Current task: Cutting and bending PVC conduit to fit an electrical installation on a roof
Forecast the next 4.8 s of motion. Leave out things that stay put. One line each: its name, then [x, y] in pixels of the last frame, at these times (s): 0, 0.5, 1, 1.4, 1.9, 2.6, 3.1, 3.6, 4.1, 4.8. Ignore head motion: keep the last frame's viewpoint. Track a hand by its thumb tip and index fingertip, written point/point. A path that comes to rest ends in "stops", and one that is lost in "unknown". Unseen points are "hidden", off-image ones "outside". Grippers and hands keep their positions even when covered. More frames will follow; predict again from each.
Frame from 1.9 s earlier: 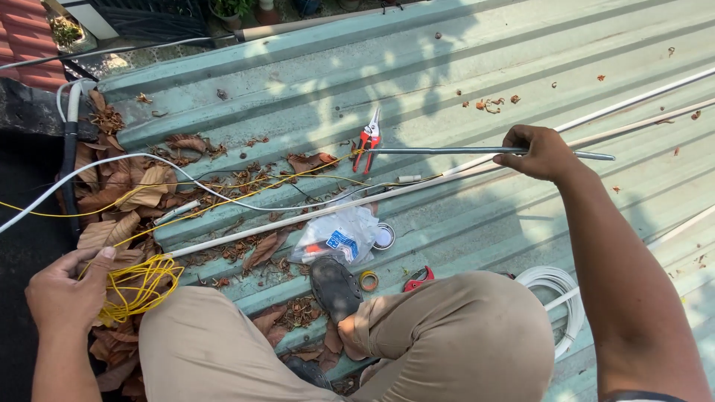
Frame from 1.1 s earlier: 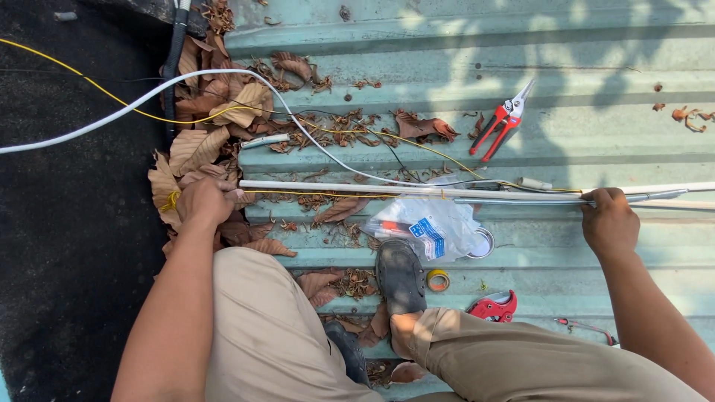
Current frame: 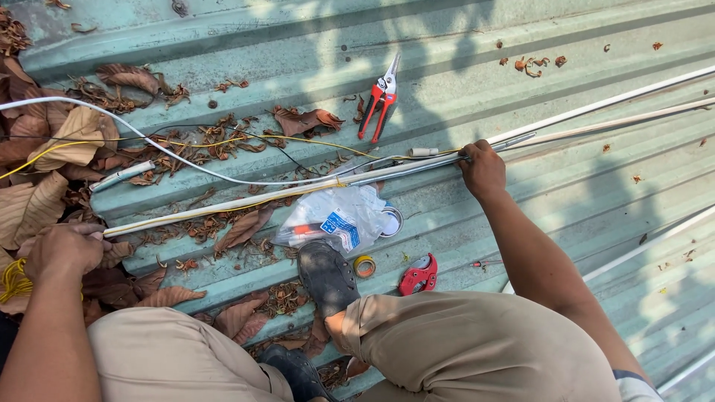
long white PVC conduit: [413, 168] [403, 170] [355, 177] [352, 167] [338, 185] [367, 184] [347, 200] [320, 216] stops
metal pipe-bending spring: [441, 163] [447, 161] [448, 159] [463, 150] [428, 156] [370, 178] [353, 191] [353, 191] [353, 191] [391, 169]
bundle of yellow wire: [13, 279] [26, 273] [28, 277] [91, 270] [159, 272] [201, 257] [204, 264] [208, 272] [196, 267] [125, 303]
left hand: [100, 235]/[100, 240] [109, 232]/[106, 233] [109, 232]/[107, 232] [96, 230]/[104, 220] [156, 223]/[164, 215] [207, 212]/[207, 209] [223, 225]/[216, 214] [197, 230]/[207, 215] [194, 227]/[199, 223] [78, 253]/[96, 248]
right hand: [461, 162]/[463, 156] [468, 163]/[470, 157] [470, 158]/[474, 150] [491, 143]/[495, 138] [454, 156]/[459, 142] [326, 168]/[322, 158] [213, 217]/[219, 219] [203, 226]/[210, 231] [201, 218]/[204, 218] [332, 162]/[333, 149]

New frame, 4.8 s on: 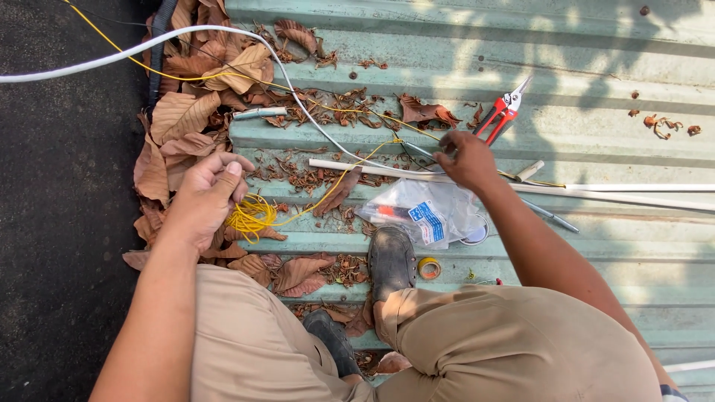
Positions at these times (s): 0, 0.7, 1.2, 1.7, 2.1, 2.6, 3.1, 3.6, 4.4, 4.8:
long white PVC conduit: [514, 188] [502, 177] [512, 163] [567, 243] [515, 187] [542, 243] [575, 313] [562, 320] [550, 319] [559, 318]
metal pipe-bending spring: [492, 186] [483, 131] [535, 95] outside hidden hidden outside outside outside hidden
bundle of yellow wire: [251, 216] [272, 214] [283, 198] [374, 228] [290, 240] [266, 258] hidden hidden [269, 259] [259, 306]
left hand: [236, 161]/[248, 162] [322, 167]/[311, 157] [315, 154]/[312, 146] [361, 191]/[364, 167] [378, 194]/[382, 159] [342, 179]/[330, 116] [258, 186]/[259, 136] [258, 204]/[250, 159] [244, 213]/[242, 155] [271, 207]/[271, 164]
right hand: [438, 162]/[442, 150] [476, 137]/[475, 129] [530, 111]/[529, 105] outside unknown

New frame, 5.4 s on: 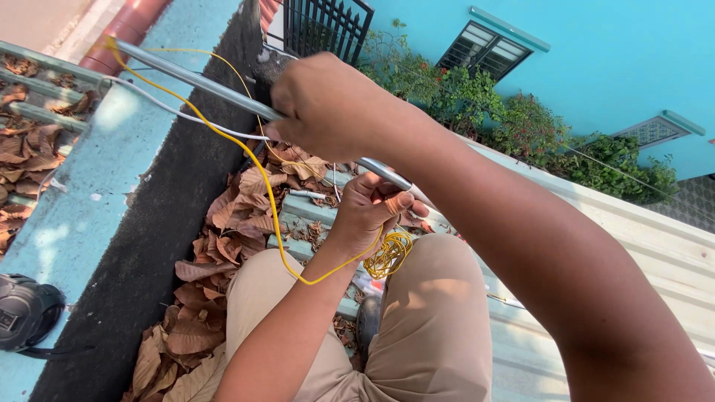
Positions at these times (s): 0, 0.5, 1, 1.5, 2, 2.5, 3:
long white PVC conduit: [425, 199] [674, 208] outside outside outside outside outside
metal pipe-bending spring: [268, 113] outside hidden hidden hidden hidden hidden
bundle of yellow wire: [387, 256] [474, 188] outside outside outside outside outside
left hand: [409, 202]/[406, 187] outside unknown
right hand: [277, 131]/[301, 128] [626, 182]/[619, 168] outside outside outside outside outside

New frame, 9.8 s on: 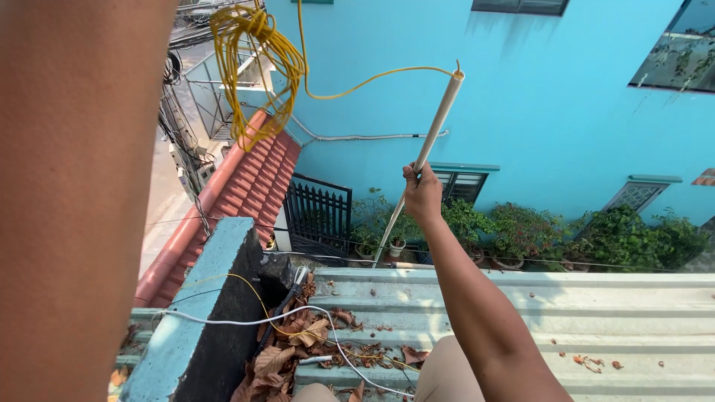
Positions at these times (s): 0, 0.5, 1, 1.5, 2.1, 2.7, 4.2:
long white PVC conduit: [418, 170] [411, 191] [405, 188] [416, 157] [426, 171] [429, 126] [403, 192]
bundle of yellow wire: hidden hidden [305, 128] [377, 157] [382, 213] [449, 221] [379, 226]
right hand: [411, 164]/[409, 171] [404, 186]/[402, 192] [396, 186]/[396, 193] [401, 167]/[404, 173] [410, 181]/[413, 179] [408, 182]/[410, 181] [390, 203]/[394, 203]

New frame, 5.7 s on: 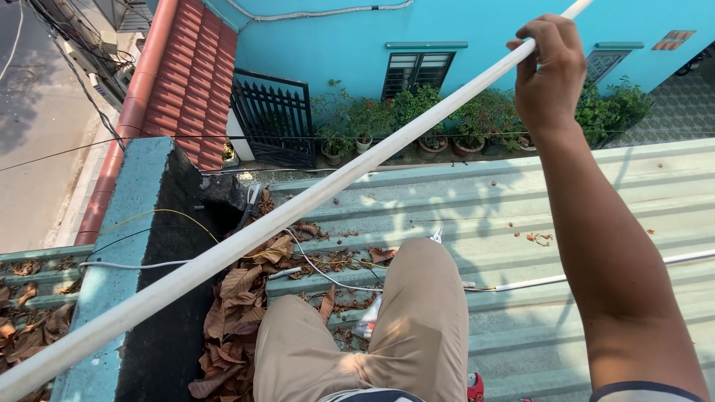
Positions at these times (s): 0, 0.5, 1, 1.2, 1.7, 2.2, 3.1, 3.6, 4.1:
long white PVC conduit: [318, 195] [381, 218] [438, 268] [426, 277] [429, 283] [465, 279] [353, 240] [385, 251] [430, 248]
bundle of yellow wire: hidden [139, 346] [276, 278] [273, 307] [252, 311] [278, 333] [180, 276] hidden hidden

